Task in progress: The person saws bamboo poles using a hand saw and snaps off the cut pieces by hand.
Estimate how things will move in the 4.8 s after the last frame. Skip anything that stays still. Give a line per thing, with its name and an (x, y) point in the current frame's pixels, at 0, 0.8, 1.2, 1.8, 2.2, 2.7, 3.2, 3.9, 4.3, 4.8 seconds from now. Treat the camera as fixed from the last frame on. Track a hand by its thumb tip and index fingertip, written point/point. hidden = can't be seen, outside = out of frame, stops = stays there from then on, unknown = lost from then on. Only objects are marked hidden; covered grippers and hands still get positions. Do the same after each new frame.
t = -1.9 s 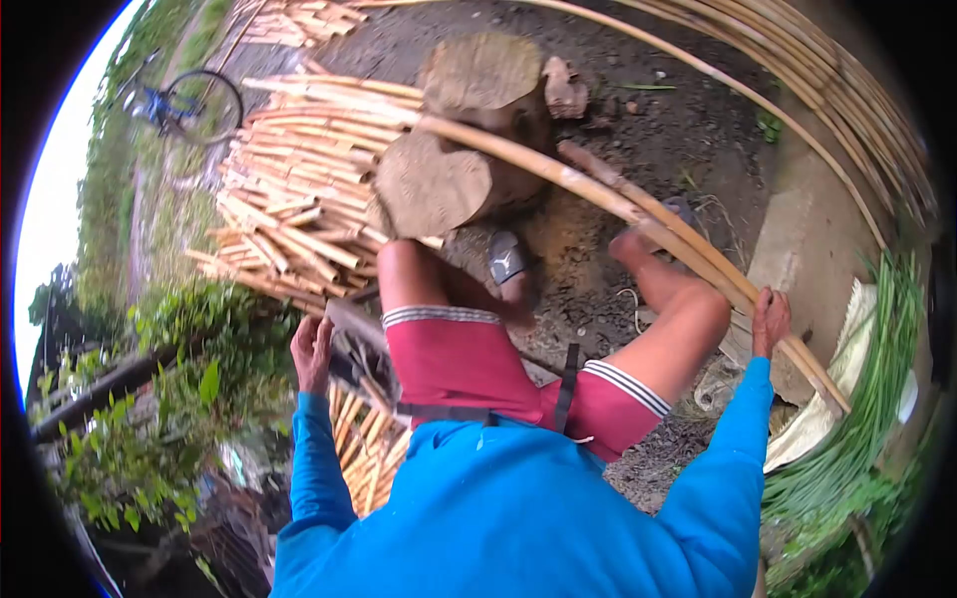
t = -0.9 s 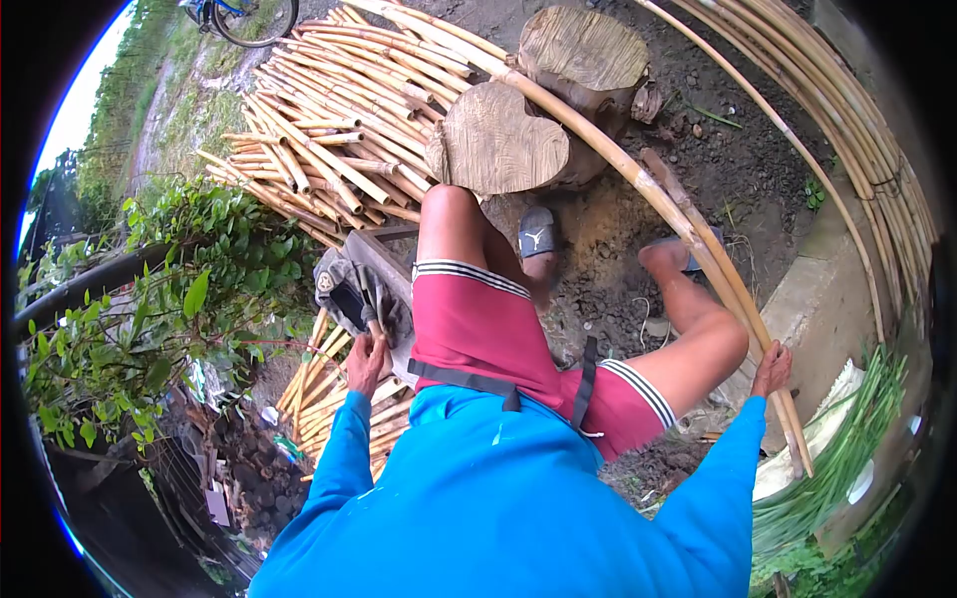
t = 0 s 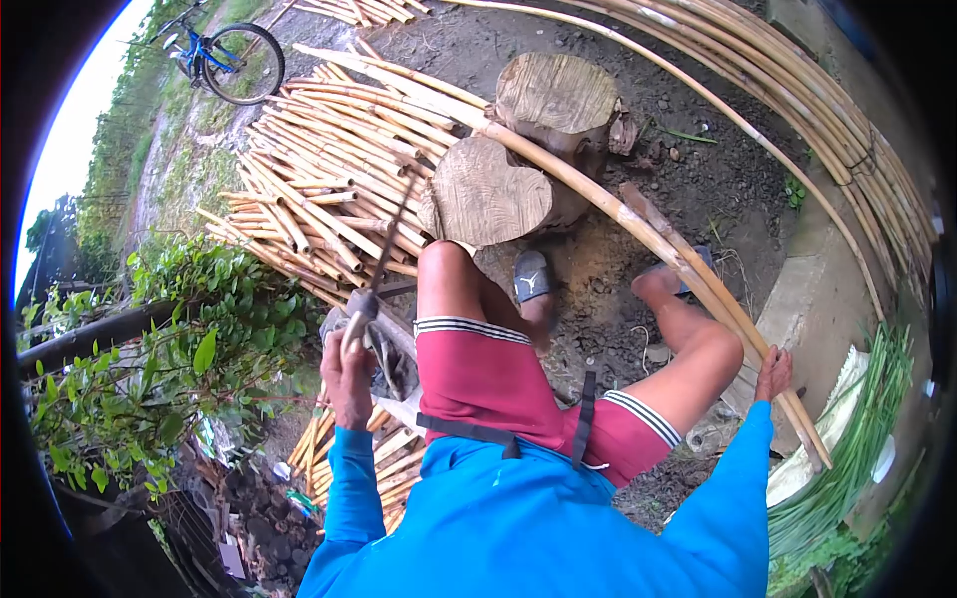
hand saw with wooden handle: (378, 272) (567, 208) (570, 204) (568, 210) (566, 209) (603, 248) (607, 251) (608, 246) (604, 258) (622, 231)
long thick bamboo pole: (576, 181) (577, 184) (571, 188) (561, 166) (546, 158) (617, 202) (610, 201) (579, 181) (597, 192) (598, 193)
thin bamboo measuring stick: (715, 284) (722, 304) (746, 295) stops
left hand: (354, 340)/(360, 330) (546, 253)/(537, 247) (547, 251)/(532, 253) (549, 257)/(535, 260) (549, 256)/(533, 265) (584, 288)/(582, 287) (586, 294)/(578, 301) (596, 286)/(583, 292) (589, 298)/(577, 305) (608, 267)/(592, 273)
right hand: (774, 345)/(777, 355) (774, 346)/(776, 356) (773, 310)/(780, 315) (660, 194)/(657, 213) (599, 185)/(615, 208) (649, 228)/(665, 248) (648, 229)/(665, 250) (637, 220)/(654, 237) (640, 222)/(656, 241) (646, 246)/(659, 245)

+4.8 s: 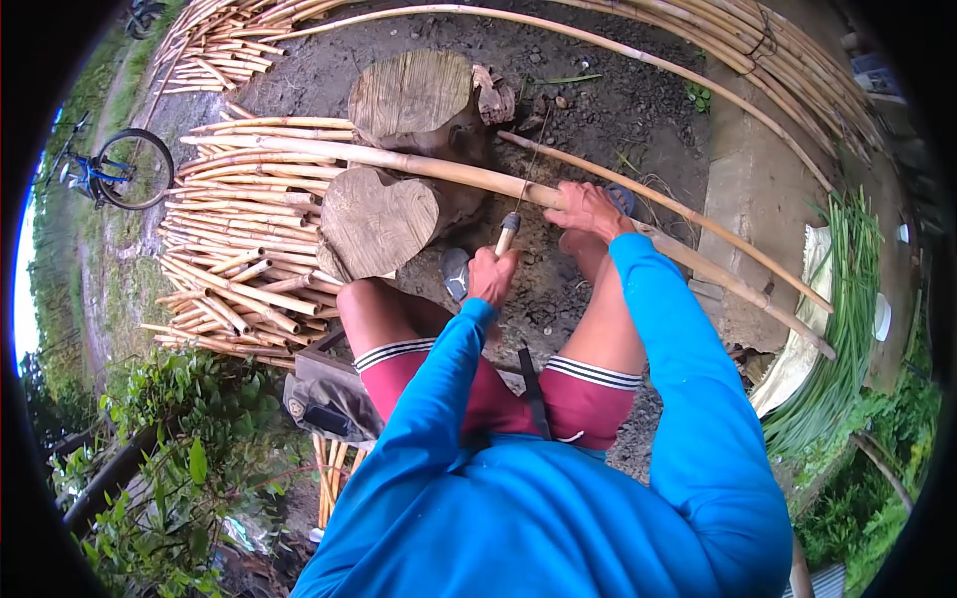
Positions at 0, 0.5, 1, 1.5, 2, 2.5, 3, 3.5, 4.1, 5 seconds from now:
hand saw with wooden handle: (517, 206) (518, 208) (513, 218) (494, 269) (510, 224) (517, 203) (492, 262) (508, 220) (492, 259) (497, 246)
left hand: (514, 247)/(502, 258) (512, 257)/(500, 268) (509, 286)/(498, 284) (486, 315)/(480, 315) (505, 278)/(498, 287) (510, 263)/(498, 271) (486, 317)/(480, 312) (504, 276)/(496, 280) (491, 319)/(479, 305) (495, 299)/(490, 305)

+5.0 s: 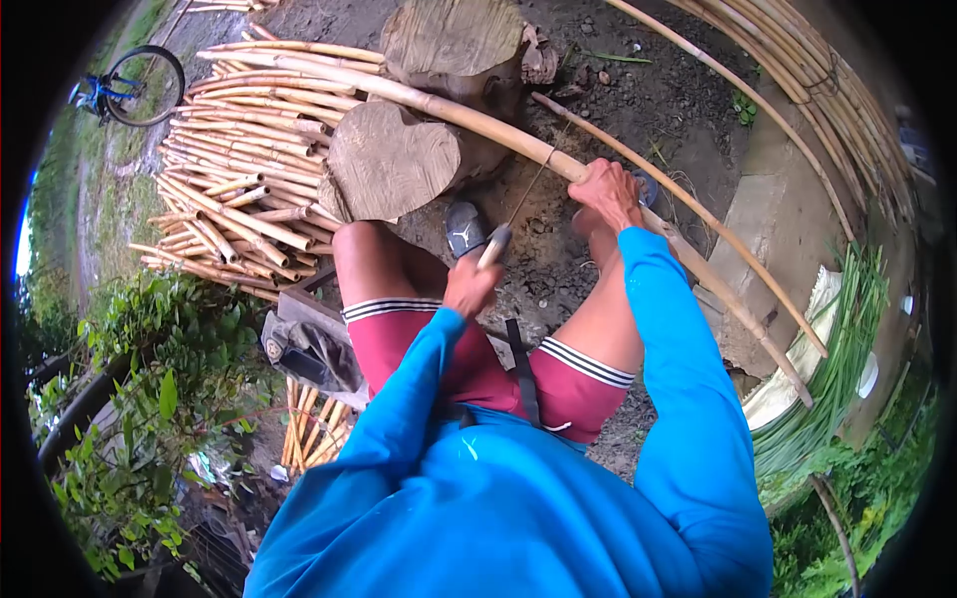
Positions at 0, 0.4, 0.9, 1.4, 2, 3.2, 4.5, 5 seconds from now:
hand saw with wooden handle: (516, 211) (526, 197) (546, 173) (548, 169) (535, 195) (518, 234) (461, 245) (445, 219)
left hand: (504, 267)/(497, 272) (508, 262)/(504, 253) (537, 220)/(523, 231) (548, 209)/(532, 225) (525, 242)/(508, 247) (507, 273)/(498, 265) (452, 329)/(442, 341) (450, 297)/(440, 304)
right hand: (581, 186)/(591, 179) (580, 186)/(591, 179) (587, 191)/(598, 184) (588, 188)/(597, 181) (589, 190)/(598, 182) (595, 192)/(603, 186) (583, 197)/(601, 185) (587, 201)/(600, 214)

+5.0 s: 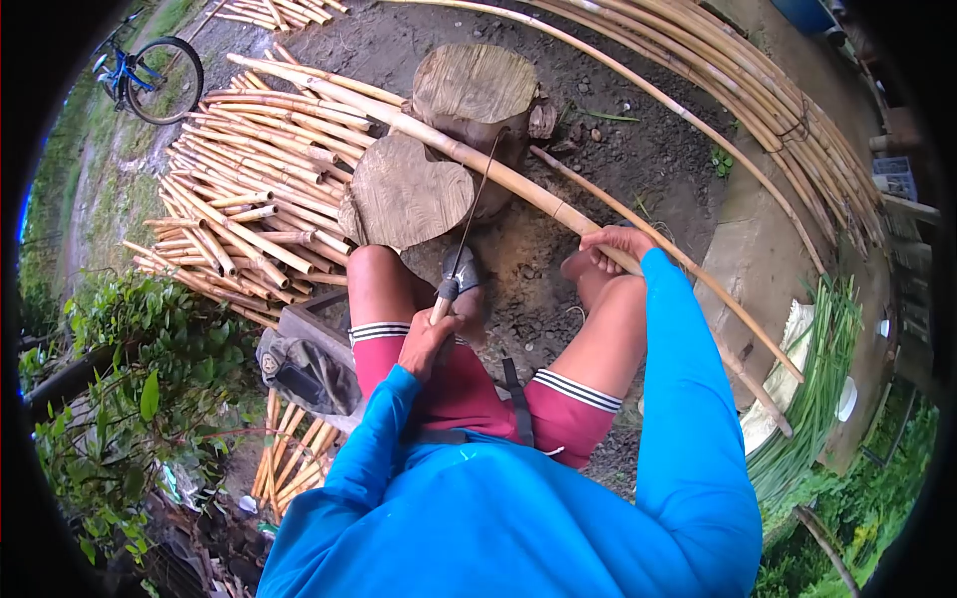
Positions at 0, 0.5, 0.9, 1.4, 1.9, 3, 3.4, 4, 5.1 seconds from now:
hand saw with wooden handle: (462, 247) (514, 234) (515, 238) (504, 251) (505, 266) (524, 235) (542, 225) (541, 228) (508, 267)
long thick bamboo pole: (508, 178) (508, 167) (505, 175) (485, 163) (492, 168) (504, 175) (517, 183) stops
left hand: (462, 318)/(451, 325) (508, 293)/(493, 302) (507, 292)/(495, 303) (501, 290)/(494, 302) (500, 293)/(495, 301) (507, 271)/(503, 291) (531, 249)/(519, 275) (532, 262)/(517, 275) (490, 308)/(486, 303)
right hand: (584, 242)/(594, 254) (588, 229)/(611, 223) (572, 230)/(591, 225) (570, 236)/(587, 231) (566, 238)/(573, 241) (589, 241)/(602, 238) stops

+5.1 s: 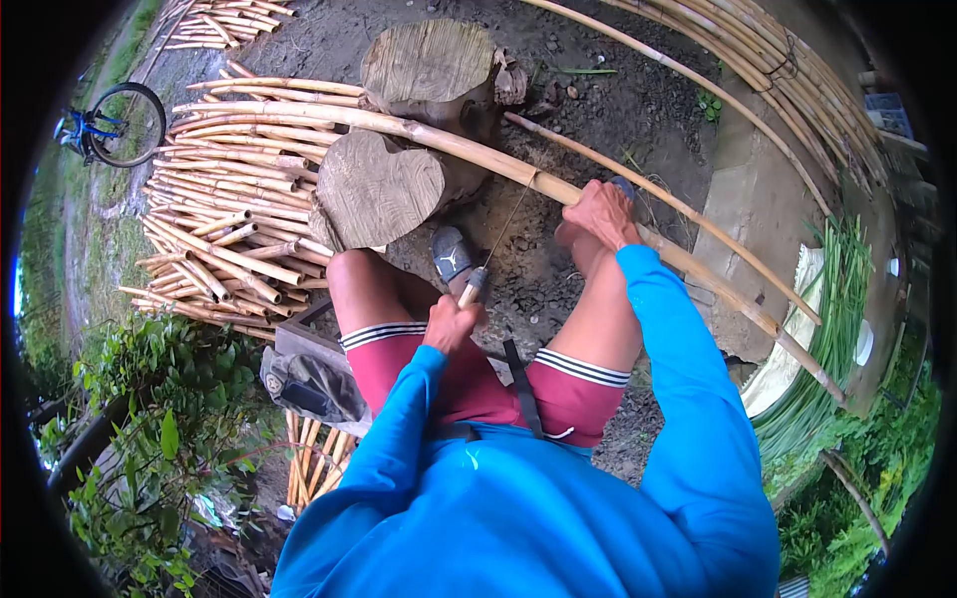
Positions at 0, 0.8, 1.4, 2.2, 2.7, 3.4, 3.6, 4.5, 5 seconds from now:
hand saw with wooden handle: (492, 250) (493, 258) (491, 254) (486, 256) (505, 220) (492, 257) (533, 174) (539, 165) (534, 174)
left hand: (478, 296)/(474, 290) (479, 304)/(466, 304) (479, 310)/(471, 307) (480, 295)/(474, 292) (495, 273)/(490, 276) (479, 305)/(477, 303) (514, 222)/(503, 232) (526, 218)/(510, 231) (522, 228)/(511, 237)

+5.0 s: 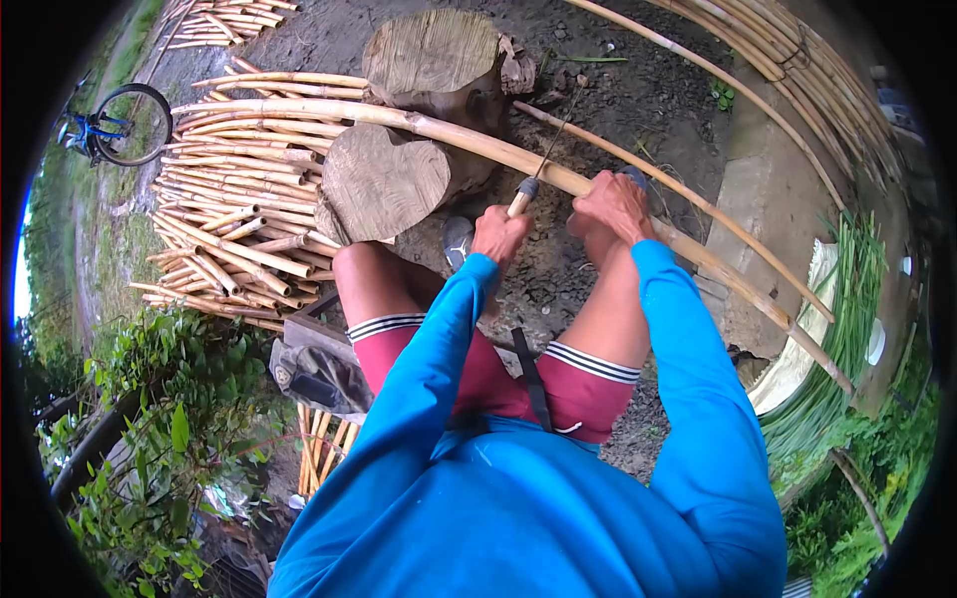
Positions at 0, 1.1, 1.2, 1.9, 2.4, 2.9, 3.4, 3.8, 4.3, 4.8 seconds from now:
hand saw with wooden handle: (541, 164) (537, 173) (520, 208) (490, 257) (457, 225) (438, 285) (396, 306) (261, 286) (258, 253) (270, 241)
long thick bamboo pole: (493, 149) (491, 147) (492, 147) (392, 156) (264, 172) stops
short thick bamboo piece: hidden hidden hidden hidden (641, 219) (641, 209) (630, 205) (631, 198) (703, 237) (373, 154)
left hand: (529, 220)/(518, 229) (519, 222)/(507, 226) (508, 271)/(501, 264) (474, 308)/(471, 305) (452, 286)/(452, 279) (429, 344)/(430, 334) (392, 364)/(393, 349) (308, 337)/(311, 323) (305, 309)/(308, 308) (308, 291)/(313, 298)
right hand: (589, 201)/(599, 194) (587, 201)/(598, 195) (589, 199)/(601, 192) (569, 206)/(584, 200) (575, 202)/(590, 182) (605, 206)/(621, 188) (609, 216)/(632, 194) (625, 220)/(646, 195) (682, 235)/(702, 228) (313, 142)/(362, 148)

